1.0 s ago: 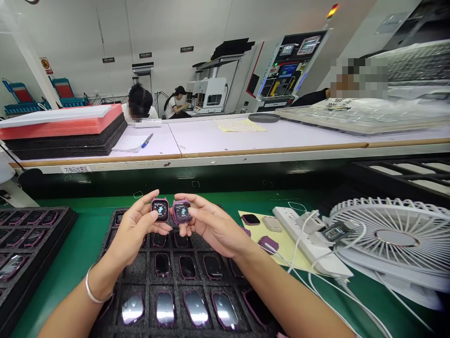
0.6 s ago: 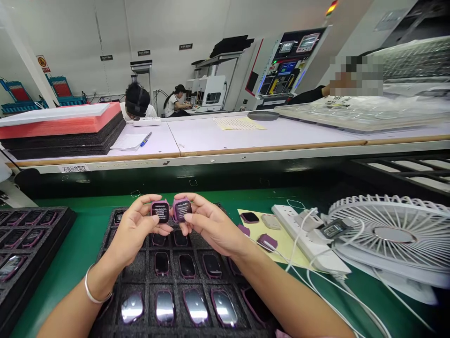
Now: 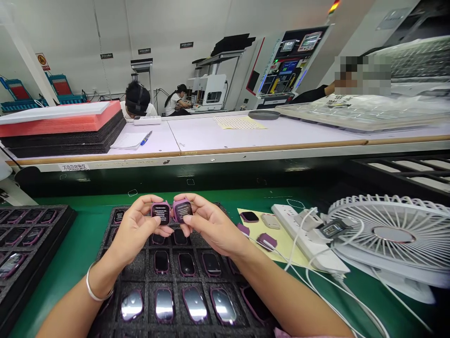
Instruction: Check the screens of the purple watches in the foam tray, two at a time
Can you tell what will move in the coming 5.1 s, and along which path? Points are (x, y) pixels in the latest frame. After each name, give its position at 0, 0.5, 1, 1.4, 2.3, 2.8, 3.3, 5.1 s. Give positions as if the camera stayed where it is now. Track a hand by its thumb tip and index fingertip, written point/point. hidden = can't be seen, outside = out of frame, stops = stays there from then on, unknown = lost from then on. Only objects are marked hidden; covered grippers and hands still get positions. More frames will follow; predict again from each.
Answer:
purple smartwatch body: (161, 214) (162, 214) (164, 217) (164, 216) (164, 216) (165, 218) (163, 218) (124, 235)
purple smartwatch body: (183, 211) (182, 211) (185, 212) (185, 213) (185, 211) (186, 212) (184, 214) (201, 210)
left hand: (164, 215)/(161, 202) (166, 218)/(162, 202) (163, 214)/(164, 205) (167, 219)/(165, 204) (169, 219)/(165, 204) (165, 221)/(166, 206) (163, 215)/(164, 205) (127, 261)/(117, 211)
right hand: (180, 217)/(174, 201) (180, 221)/(174, 200) (183, 208)/(177, 203) (180, 215)/(177, 203) (182, 219)/(177, 203) (180, 213)/(177, 204) (180, 218)/(176, 205) (212, 224)/(189, 191)

